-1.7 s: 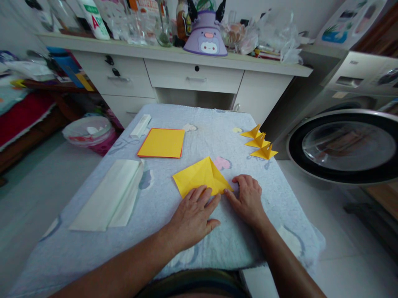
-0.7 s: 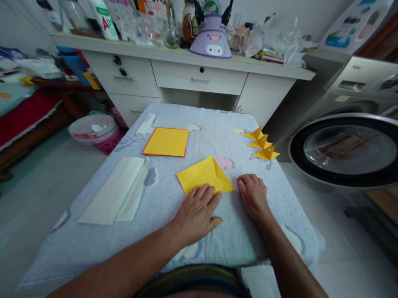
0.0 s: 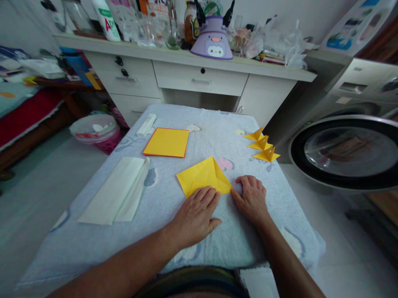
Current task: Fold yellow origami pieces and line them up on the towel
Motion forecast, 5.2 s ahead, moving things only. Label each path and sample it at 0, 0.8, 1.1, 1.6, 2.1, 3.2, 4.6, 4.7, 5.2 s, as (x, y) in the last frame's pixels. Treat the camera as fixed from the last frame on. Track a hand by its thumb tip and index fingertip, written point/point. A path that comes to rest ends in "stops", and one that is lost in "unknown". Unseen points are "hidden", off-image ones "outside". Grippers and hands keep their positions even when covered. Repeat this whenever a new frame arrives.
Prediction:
left hand: (220, 221)/(222, 197) (220, 221)/(223, 197) (221, 222)/(223, 196) (221, 221)/(222, 196) (221, 222)/(222, 195) (222, 221)/(222, 196) (216, 227)/(218, 195) (215, 227)/(217, 195) (210, 227)/(211, 197)
right hand: (233, 189)/(236, 183) (231, 192)/(230, 191) (231, 189)/(229, 191) (230, 189)/(229, 192) (225, 190)/(230, 190) (241, 196)/(231, 192) (221, 206)/(216, 196) (219, 207)/(216, 196) (217, 211)/(214, 198)

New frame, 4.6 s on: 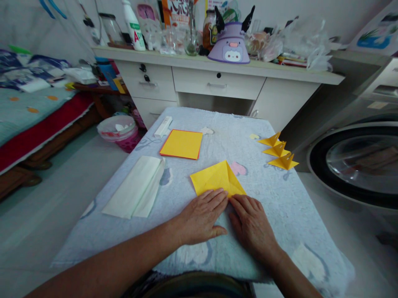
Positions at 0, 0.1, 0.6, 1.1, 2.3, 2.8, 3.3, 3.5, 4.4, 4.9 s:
left hand: (228, 234)/(230, 200) (226, 233)/(229, 200) (221, 233)/(223, 202) (217, 232)/(221, 203) (206, 230)/(215, 201) (201, 228)/(209, 201) (196, 226)/(202, 203) (196, 226)/(201, 203) (194, 214)/(198, 194) (197, 177)/(204, 174)
right hand: (233, 212)/(227, 200) (231, 213)/(227, 201) (228, 216)/(226, 203) (223, 223)/(221, 202) (216, 225)/(219, 201) (212, 229)/(211, 201) (222, 225)/(222, 201) (231, 229)/(231, 201) (264, 204)/(258, 204) (227, 197)/(221, 183)

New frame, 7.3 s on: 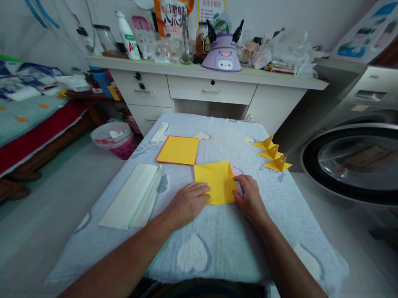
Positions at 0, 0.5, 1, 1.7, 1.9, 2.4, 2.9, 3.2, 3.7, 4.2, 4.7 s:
left hand: (205, 200)/(211, 200) (211, 204)/(213, 206) (212, 212)/(212, 215) (212, 207)/(210, 209) (209, 202)/(208, 205) (205, 198)/(202, 203) (205, 197)/(201, 202) (203, 196)/(202, 200) (204, 194)/(200, 198) (204, 194)/(202, 191) (209, 206)/(213, 200)
right hand: (236, 191)/(233, 180) (243, 204)/(233, 190) (243, 207)/(236, 203) (238, 209)/(237, 209) (238, 208)/(237, 209) (239, 207)/(239, 210) stops

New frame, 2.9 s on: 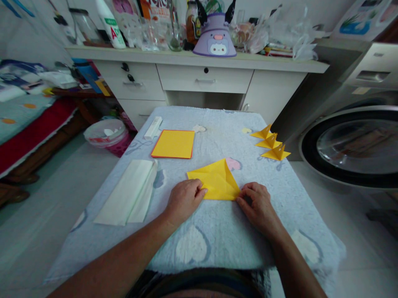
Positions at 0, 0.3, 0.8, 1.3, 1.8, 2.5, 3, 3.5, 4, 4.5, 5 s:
left hand: (203, 190)/(199, 195) (201, 188)/(200, 193) (202, 187)/(198, 190) (202, 187)/(200, 184) (208, 199)/(211, 193) (219, 218)/(217, 193) (221, 222)/(219, 194) (222, 224)/(223, 199) stops

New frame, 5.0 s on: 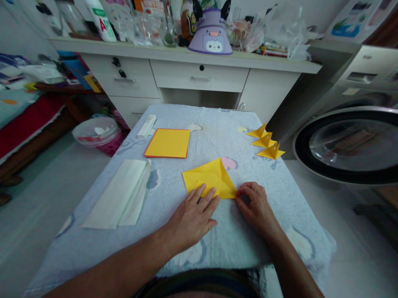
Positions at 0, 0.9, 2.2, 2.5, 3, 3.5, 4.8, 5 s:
right hand: (239, 198)/(237, 197) (237, 196)/(236, 197) (240, 196)/(238, 196) (246, 207)/(239, 202) (231, 222)/(225, 206) (233, 225)/(230, 206) (245, 226)/(236, 212) (229, 227)/(221, 204)

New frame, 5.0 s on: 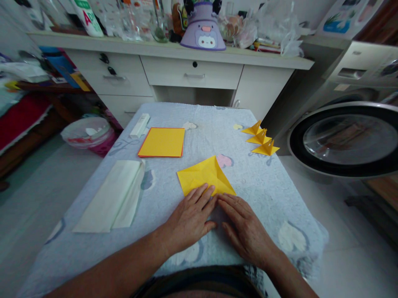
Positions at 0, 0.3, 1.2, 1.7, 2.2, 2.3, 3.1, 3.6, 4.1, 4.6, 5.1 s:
partly folded yellow origami paper: (205, 178) (206, 178) (206, 178) (206, 178) (207, 179) (208, 179) (202, 181) (197, 181) (197, 182) (197, 181) (197, 177)
left hand: (216, 223)/(218, 198) (217, 225)/(217, 197) (200, 230)/(206, 196) (186, 227)/(188, 200) (185, 227)/(187, 198) (185, 227)/(187, 199) (186, 176)/(195, 157) (178, 189)/(186, 180) (178, 202)/(192, 199) (192, 203)/(194, 205) (191, 195)/(192, 195)
right hand: (225, 224)/(217, 202) (221, 218)/(214, 197) (211, 220)/(208, 197) (207, 220)/(206, 197) (238, 219)/(234, 198) (242, 215)/(238, 197) (212, 192)/(202, 188) (221, 197)/(216, 190) (220, 196)/(218, 193) (223, 197)/(219, 188) (222, 191)/(219, 191)

